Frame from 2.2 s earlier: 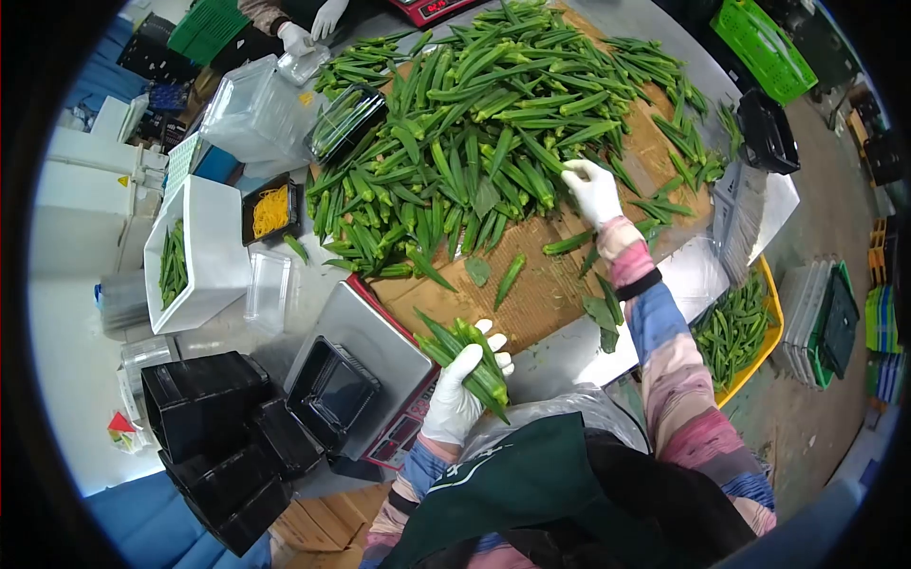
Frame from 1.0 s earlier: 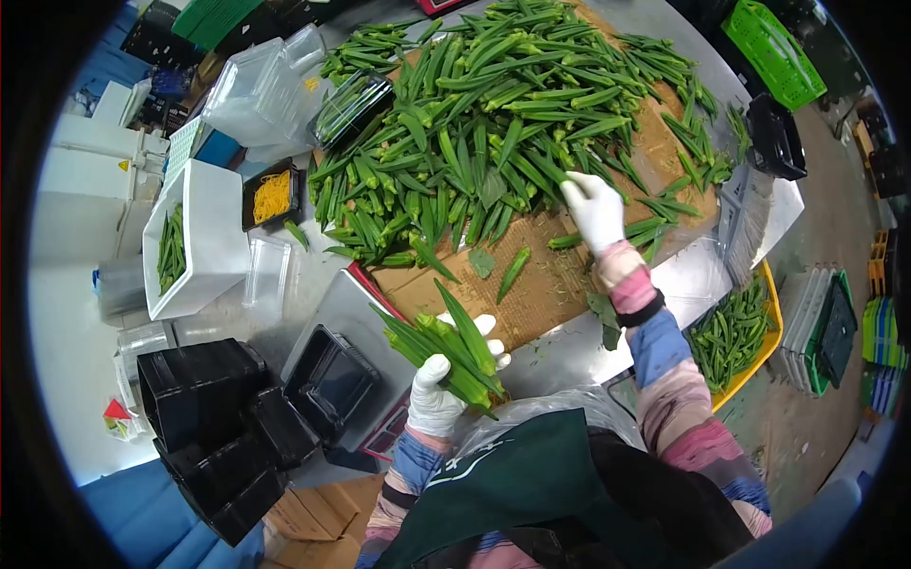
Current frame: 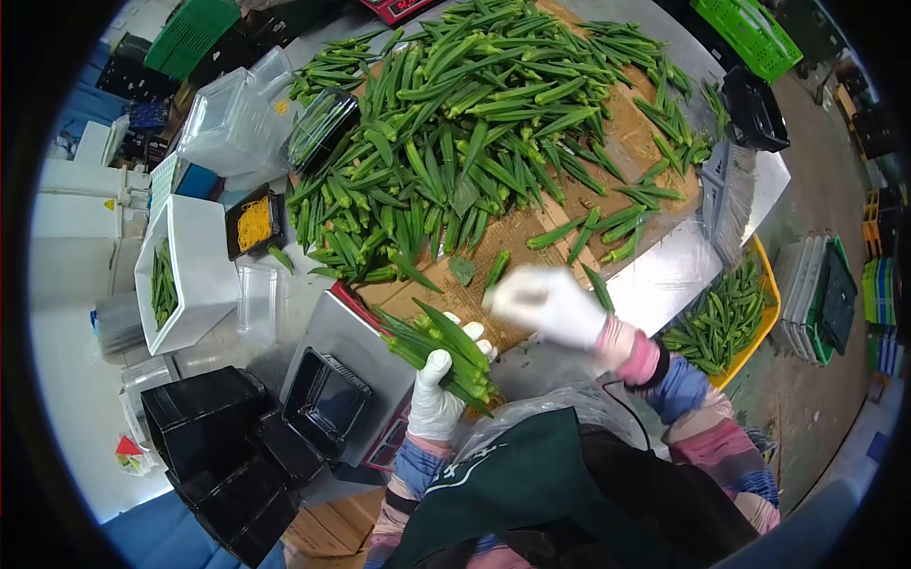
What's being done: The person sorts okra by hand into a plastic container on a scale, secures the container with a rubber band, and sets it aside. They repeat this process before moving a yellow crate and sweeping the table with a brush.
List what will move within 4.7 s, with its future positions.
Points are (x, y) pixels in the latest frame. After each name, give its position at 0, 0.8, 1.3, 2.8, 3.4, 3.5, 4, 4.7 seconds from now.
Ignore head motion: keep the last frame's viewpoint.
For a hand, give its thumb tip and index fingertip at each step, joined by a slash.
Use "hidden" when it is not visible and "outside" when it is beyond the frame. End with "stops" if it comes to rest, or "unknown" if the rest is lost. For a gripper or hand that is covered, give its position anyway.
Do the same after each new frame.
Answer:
bunch of okra pods: (441, 353) (452, 356) (454, 362) (326, 410) stops
long okra pod: hidden (617, 185) (462, 332) (322, 413) (322, 413) (322, 413) (322, 413) hidden
light green okra pod: hidden hidden hidden (299, 408) (271, 431) (250, 432) (298, 417) hidden
left hand: (442, 352)/(450, 319) (458, 358)/(466, 324) (434, 368)/(456, 340) (277, 445)/(269, 431) (268, 456)/(263, 454) (262, 462)/(258, 458) (296, 443)/(289, 444) (517, 416)/(511, 389)
right hand: (504, 305)/(499, 295) (638, 207)/(612, 201) (492, 357)/(474, 327) (471, 373)/(460, 367) (474, 368)/(467, 363) (472, 370)/(465, 365) (479, 380)/(469, 372) (727, 319)/(742, 311)

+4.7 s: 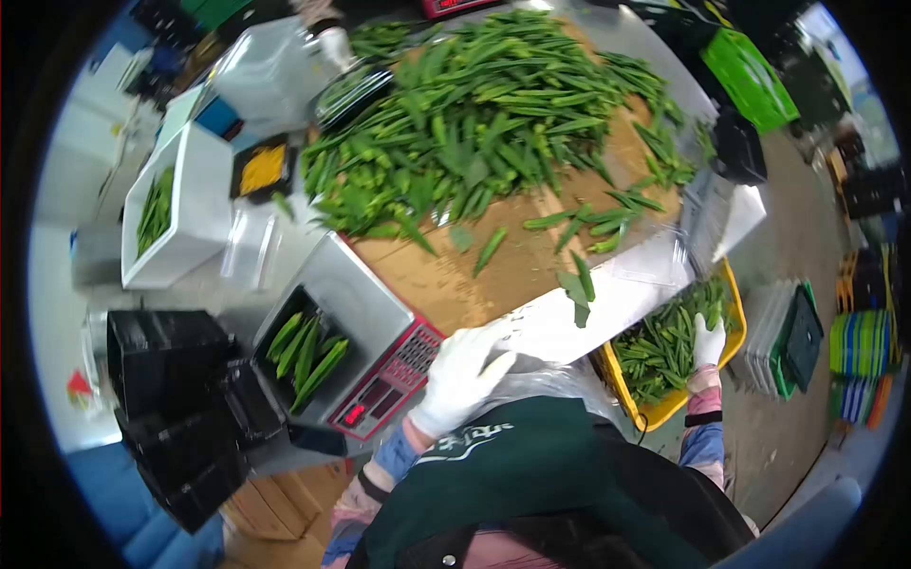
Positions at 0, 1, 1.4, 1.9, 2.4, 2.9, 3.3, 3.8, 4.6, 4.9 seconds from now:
okra pod: hidden (637, 184) (514, 296) (493, 316) (489, 315) (477, 312) (472, 307) (487, 306) (485, 312) (484, 315)
left hand: (511, 360)/(509, 330) (522, 322)/(520, 300) (521, 295)/(529, 286) (503, 310)/(509, 310) (500, 316)/(502, 303) (495, 316)/(501, 311) (491, 309)/(499, 309) (505, 305)/(509, 301) unknown
right hand: (698, 317)/(712, 312) (644, 200)/(631, 197) (538, 310)/(531, 317) (642, 281)/(624, 288) (650, 261)/(644, 260) (614, 187)/(608, 186) (577, 124)/(571, 131) (704, 259)/(698, 255) (631, 228)/(634, 212) (633, 238)/(635, 233)

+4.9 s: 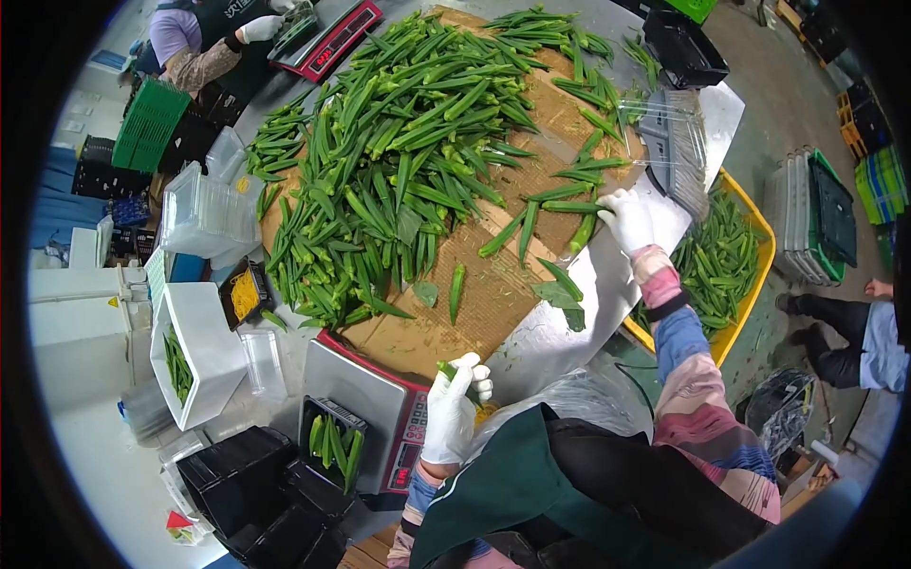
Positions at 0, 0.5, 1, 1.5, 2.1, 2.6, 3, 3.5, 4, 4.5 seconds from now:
okra pod: (454, 377) (462, 379) (451, 388) (451, 386) (456, 385) (457, 385) (453, 388) (457, 390) (458, 388) (480, 403)
okra pod: (571, 208) (588, 220) (461, 391) (461, 387) (466, 389) (466, 389) (464, 393) (469, 395) (468, 393) (487, 401)
long dark okra pod: hidden (557, 194) (557, 194) (574, 184) (606, 211) hidden hidden hidden hidden hidden
handful of okra pods: (530, 232) (530, 232) (530, 232) (530, 232) (530, 232) (530, 232) (530, 232) (561, 219) (573, 233) (716, 293)
left hand: (466, 368)/(472, 359) (471, 369)/(478, 359) (469, 371)/(473, 365) (470, 365)/(472, 367) (472, 365)/(476, 366) (473, 363)/(477, 366) (469, 368)/(476, 366) (472, 372)/(479, 367) (475, 371)/(483, 367) (497, 389)/(503, 386)
right hand: (600, 212)/(600, 206) (608, 254)/(593, 261) (539, 251)/(540, 243) (582, 189)/(569, 181) (619, 220)/(592, 210) (707, 231)/(692, 221) (504, 234)/(540, 193) (519, 222)/(524, 196) (532, 245)/(544, 206) (619, 274)/(629, 244)

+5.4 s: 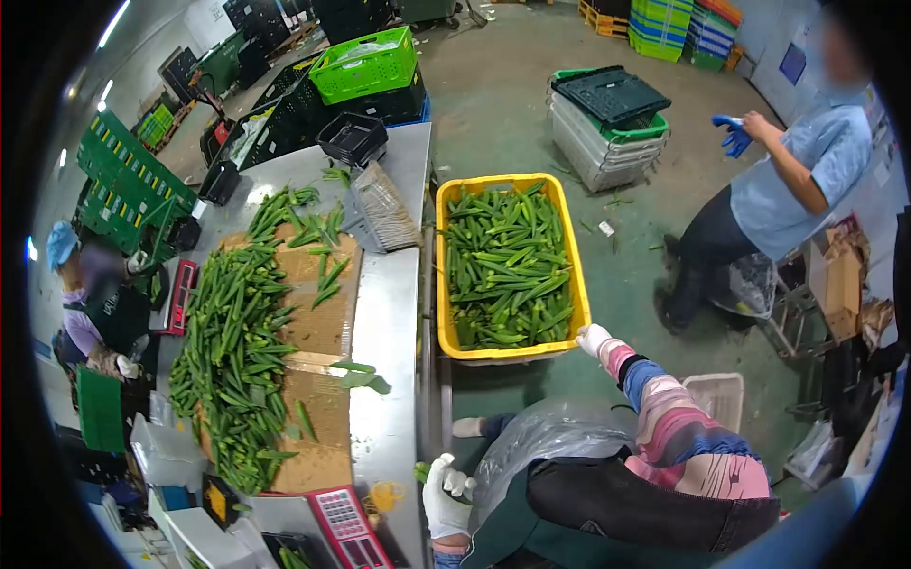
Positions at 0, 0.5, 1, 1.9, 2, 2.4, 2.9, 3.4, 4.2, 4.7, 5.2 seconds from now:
okra pod: (424, 474) (477, 472) (502, 427) (493, 426) (492, 431) (488, 415) (484, 420) (484, 429) (413, 507) (375, 560) (365, 515)
okra pod: (427, 468) (478, 466) (504, 422) (494, 420) (493, 425) (488, 406) (484, 411) (482, 419) (410, 500) (374, 556) (368, 511)
clear plastic lid: (364, 208) (364, 208) (364, 208) (364, 208) (364, 208) (364, 208) (364, 208) (376, 218) (288, 382) (257, 538) (252, 544)
left hand: (440, 462)/(446, 462) (489, 456)/(493, 454) (516, 414)/(521, 410) (504, 409)/(511, 404) (505, 413)/(510, 407) (502, 390)/(506, 392) (495, 394)/(499, 391) (492, 399)/(499, 400) (416, 487)/(424, 487) (376, 546)/(381, 544) (380, 503)/(386, 504)
right hand: (574, 338)/(576, 334) (541, 261)/(543, 245) (495, 254)/(495, 233) (464, 227)/(461, 205) (465, 232)/(460, 209) (491, 263)/(472, 243) (447, 206)/(444, 197) (394, 201)/(395, 191) (305, 362)/(309, 362) (235, 500)/(235, 498) (487, 331)/(489, 324)

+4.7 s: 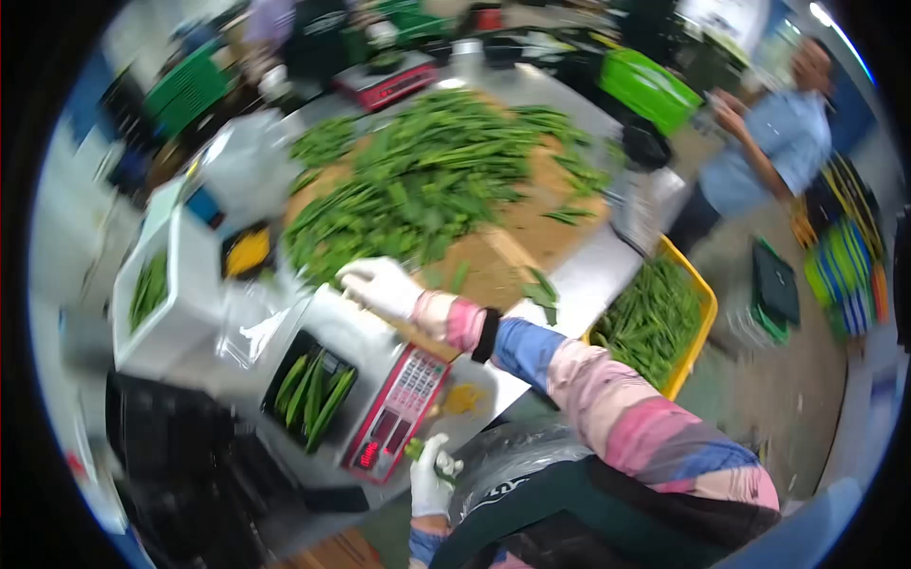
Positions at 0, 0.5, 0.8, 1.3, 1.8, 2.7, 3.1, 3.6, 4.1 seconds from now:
okra pod: (417, 451) (470, 406) (546, 389) (579, 338) (552, 313) (540, 322) (531, 311) (419, 344) hidden
okra pod: (421, 447) (476, 405) (551, 388) (582, 338) (555, 314) (544, 319) (535, 306) (426, 338) hidden
yellow crate of okra: (652, 320) (652, 320) (652, 320) (657, 321) (657, 316) (656, 291) stops
clear plastic lid: (263, 321) (242, 322) stops
left hand: (438, 439)/(442, 441) (493, 406)/(497, 410) (563, 392)/(566, 395) (593, 338)/(591, 346) (567, 316)/(562, 317) (552, 322)/(546, 323) (550, 307)/(550, 308) (434, 317)/(423, 311) (321, 386)/(295, 361)
right hand: (352, 280)/(343, 278) (633, 352)/(633, 349) (614, 408)/(611, 413) (662, 383)/(656, 387) (650, 399)/(644, 400) (644, 333)/(639, 334) (577, 279)/(573, 283) (500, 311)/(493, 308) (486, 307)/(491, 307)

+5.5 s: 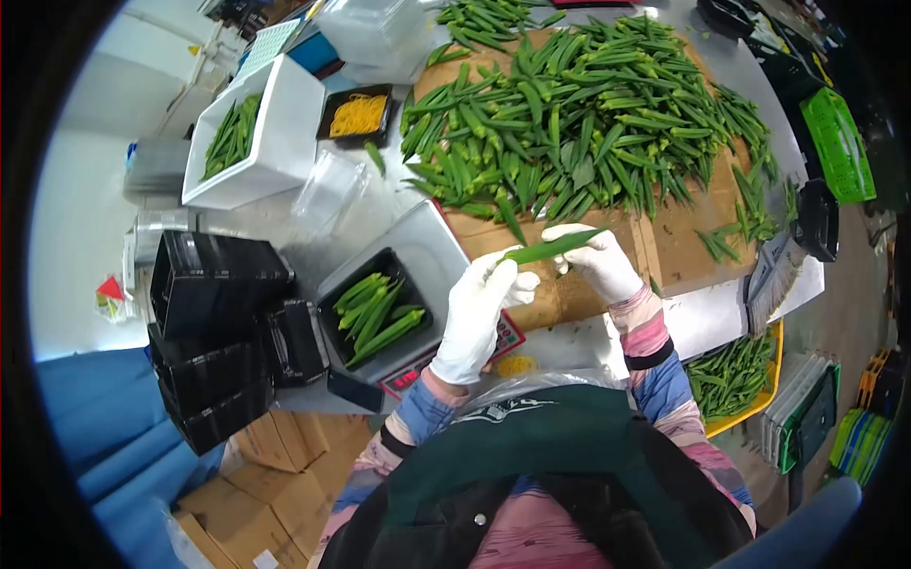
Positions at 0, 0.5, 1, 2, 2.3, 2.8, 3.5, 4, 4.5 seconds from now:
long okra pod: (552, 246) (509, 303) (378, 312) (402, 296) (402, 296) hidden hidden hidden hidden
light green okra pod: hidden hidden hidden hidden hidden (582, 147) (440, 266) (441, 276) (447, 283)
okra pod: hidden hidden hidden hidden hidden hidden hidden (635, 127) (658, 137)
left hand: (509, 272)/(513, 252) (482, 336)/(476, 306) (353, 353)/(342, 334) (372, 322)/(344, 300) (380, 311)/(355, 287) (401, 277)/(384, 250) (452, 257)/(469, 255) (455, 268)/(471, 267) (462, 273)/(475, 272)
right hand: (570, 251)/(547, 231) (515, 316)/(498, 298) (512, 314)/(499, 299) (535, 236)/(529, 232) (557, 132)/(566, 127) (598, 152)/(571, 151) (528, 100)/(546, 89) (623, 126)/(627, 115) (665, 139)/(650, 123)

